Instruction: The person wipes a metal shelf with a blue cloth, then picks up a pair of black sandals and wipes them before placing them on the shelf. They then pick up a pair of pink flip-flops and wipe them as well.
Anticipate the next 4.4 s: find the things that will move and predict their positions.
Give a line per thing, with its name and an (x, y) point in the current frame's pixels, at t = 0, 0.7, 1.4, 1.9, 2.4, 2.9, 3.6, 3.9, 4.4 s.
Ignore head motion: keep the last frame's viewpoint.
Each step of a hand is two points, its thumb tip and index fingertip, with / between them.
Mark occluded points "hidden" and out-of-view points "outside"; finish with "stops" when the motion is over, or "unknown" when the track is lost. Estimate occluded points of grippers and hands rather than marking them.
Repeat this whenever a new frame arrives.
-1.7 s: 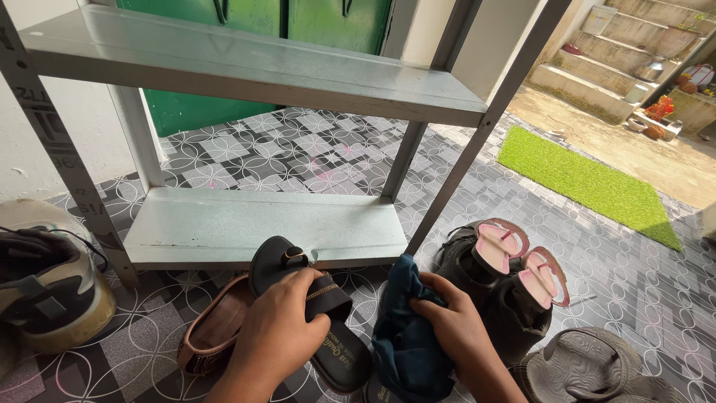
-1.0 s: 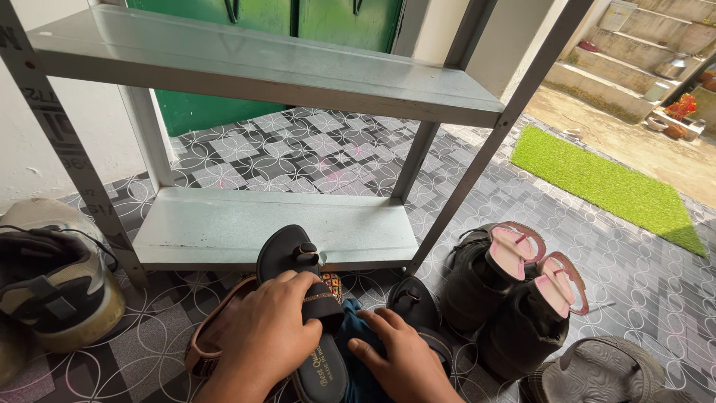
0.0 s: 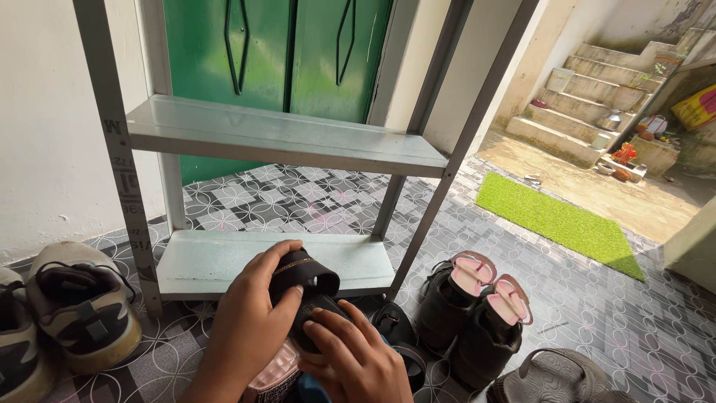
black toe-ring sandal: (308, 297) (345, 185) (250, 101) (201, 125) (196, 122) (195, 100) stops
blue cloth: (313, 390) (313, 390) (313, 390) (313, 390) (313, 390) (313, 390) (313, 390) (313, 390) (363, 369)
left hand: (297, 289)/(294, 249) (267, 168)/(268, 136) (218, 179)/(218, 135) (202, 149)/(198, 125) (218, 163)/(203, 138) (248, 158)/(242, 124) (364, 323)/(364, 268) (357, 361)/(355, 306) outside/(343, 340)
right hand: (308, 363)/(316, 323) (364, 203)/(402, 163) (225, 132)/(245, 116) (197, 176)/(210, 134) (233, 199)/(225, 165) (249, 174)/(245, 144) (402, 343)/(385, 299) (382, 352)/(372, 315) outside/(378, 330)

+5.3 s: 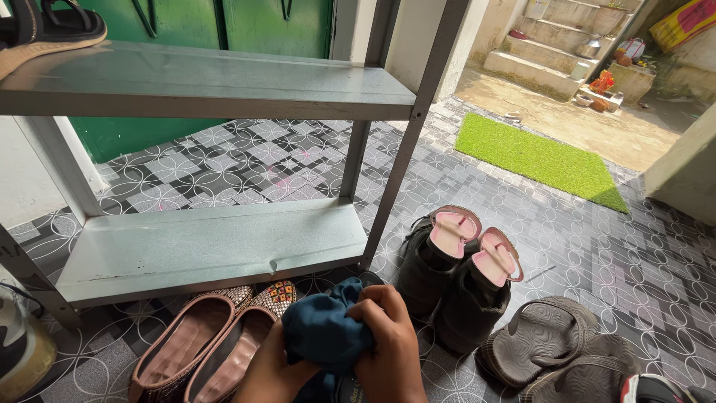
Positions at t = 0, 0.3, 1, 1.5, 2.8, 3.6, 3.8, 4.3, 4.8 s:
black toe-ring sandal: (367, 284) (367, 284) (367, 284) (367, 284) (367, 284) (367, 284) (367, 284) (367, 284) (356, 364)
blue cloth: (324, 328) (307, 318) (313, 335) (324, 348) (327, 339) (368, 359) (374, 344) (388, 337) (388, 318)
left hand: (326, 356)/(303, 308) (263, 310)/(288, 314) (278, 314)/(311, 317) (337, 338)/(311, 302) (324, 344)/(317, 324) (347, 356)/(346, 351) (343, 357)/(343, 361) (338, 355)/(349, 362) (325, 339)/(353, 356)
right hand: (359, 339)/(352, 316) (335, 368)/(319, 324) (303, 387)/(324, 286) (345, 361)/(323, 317) (329, 367)/(329, 313) (374, 377)/(372, 327) (375, 363)/(382, 312) (382, 334)/(389, 310) (394, 316)/(399, 284)

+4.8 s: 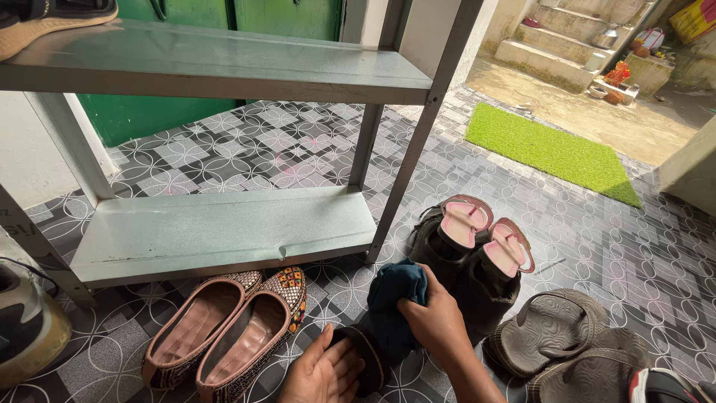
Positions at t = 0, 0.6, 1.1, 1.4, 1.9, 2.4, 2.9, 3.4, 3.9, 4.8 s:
black toe-ring sandal: (364, 349) (295, 324) (265, 321) (253, 326) (287, 343) (314, 365) (326, 359) (336, 357) (310, 332) (326, 334)
blue cloth: (394, 305) (332, 353) (350, 335) (322, 347) (346, 335) (380, 307) (354, 321) (369, 309) (374, 355) (349, 355)
left hand: (328, 324)/(356, 342) (280, 315)/(345, 323) (285, 311)/(343, 321) (285, 308)/(337, 319) (292, 315)/(335, 331) (347, 356)/(355, 352) (343, 377)/(356, 354) (340, 372)/(348, 326) (297, 313)/(337, 298) (301, 309)/(326, 302)
right hand: (399, 302)/(404, 271) (341, 378)/(329, 347) (358, 362)/(341, 326) (339, 380)/(318, 340) (355, 355)/(347, 325) (383, 315)/(380, 279) (373, 337)/(347, 301) (377, 319)/(361, 276) (401, 358)/(366, 336) (375, 360)/(337, 337)

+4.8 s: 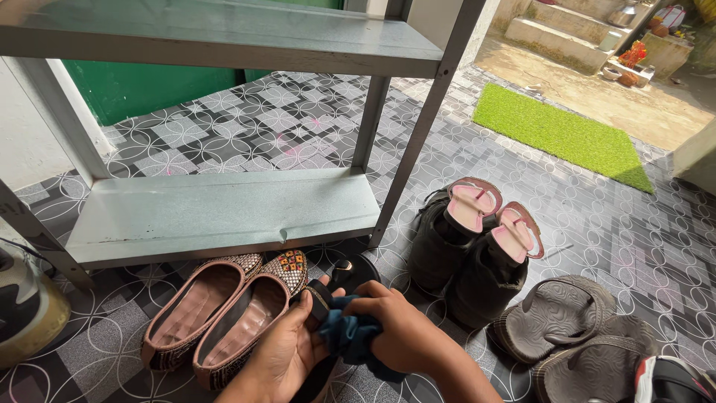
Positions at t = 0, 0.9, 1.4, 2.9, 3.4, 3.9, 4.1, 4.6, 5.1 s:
black toe-ring sandal: (327, 308) (330, 319) (340, 309) (359, 317) (349, 351) (350, 349) (343, 348) (347, 344) (343, 335)
blue cloth: (352, 336) (375, 303) (354, 342) (381, 367) (392, 322) (374, 324) (379, 323) (388, 335) (394, 320)
left hand: (304, 290)/(329, 283) (328, 317)/(331, 310) (337, 309)/(331, 281) (357, 351)/(344, 290) (325, 331)/(360, 330) (344, 365)/(330, 354) (312, 354)/(310, 331) (307, 344)/(300, 321) (312, 339)/(300, 320)
right hand: (379, 341)/(341, 318) (387, 311)/(372, 275) (388, 339)/(355, 313) (413, 374)/(384, 354) (403, 326)/(389, 296) (388, 327)/(374, 296) (396, 326)/(377, 294) (407, 337)/(383, 315) (408, 328)/(395, 304)

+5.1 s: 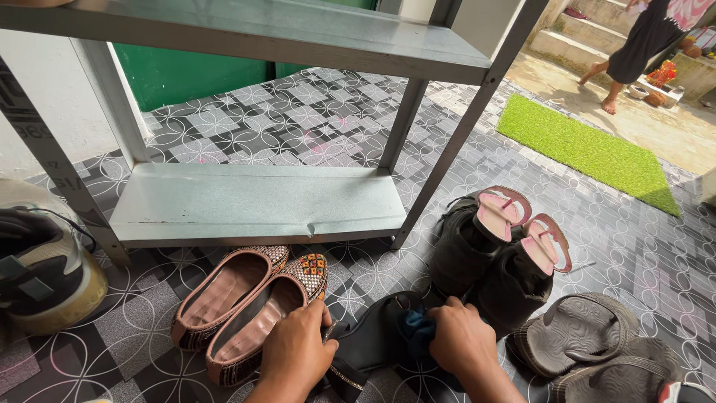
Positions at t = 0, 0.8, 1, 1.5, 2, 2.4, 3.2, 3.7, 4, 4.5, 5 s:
black toe-ring sandal: (364, 341) (381, 365) (354, 378) (346, 379) (373, 373) (352, 371) (369, 363) (364, 366) (361, 365) (372, 359) (372, 359)
blue cloth: (416, 330) (416, 304) (381, 350) (381, 374) (393, 300) (385, 367) (449, 349) (407, 352) (413, 357) (446, 352) (412, 375)
left hand: (332, 344)/(321, 323) (362, 349)/(352, 320) (358, 344)/(348, 318) (342, 343)/(338, 316) (355, 338)/(344, 308) (338, 342)/(351, 330) (344, 339)/(358, 330) (354, 349)/(353, 322) (359, 347)/(354, 318) stops
right hand: (430, 340)/(417, 315) (433, 322)/(420, 285) (395, 354)/(377, 323) (400, 374)/(377, 353) (401, 320)/(388, 275) (399, 369)/(367, 349) (465, 344)/(446, 323) (427, 347)/(403, 320) (421, 357)/(413, 323) (462, 340)/(440, 318) (430, 365)/(414, 349)

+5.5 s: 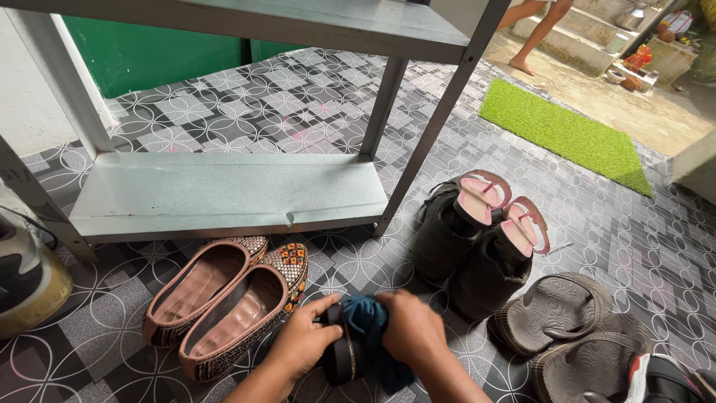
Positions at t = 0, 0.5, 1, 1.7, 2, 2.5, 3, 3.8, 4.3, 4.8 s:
black toe-ring sandal: (347, 345) (358, 314) (358, 245) (363, 240) (339, 234) (236, 132) (232, 28) outside outside outside
blue cloth: (369, 330) (417, 326) (374, 312) outside outside hidden hidden hidden hidden hidden
left hand: (337, 332)/(337, 299) (345, 315)/(340, 287) (351, 298)/(345, 239) (346, 316)/(354, 248) (333, 300)/(346, 270) (274, 221)/(264, 183) (191, 121)/outside (83, 56)/(87, 31) (107, 55)/(101, 13) (114, 66)/outside
right hand: (394, 329)/(374, 293) (431, 311)/(410, 286) (356, 306)/(377, 250) (369, 264)/(380, 228) (370, 218)/(346, 191) (265, 206)/(246, 116) (237, 88)/(248, 5) (190, 23)/outside (128, 75)/outside (102, 47)/outside

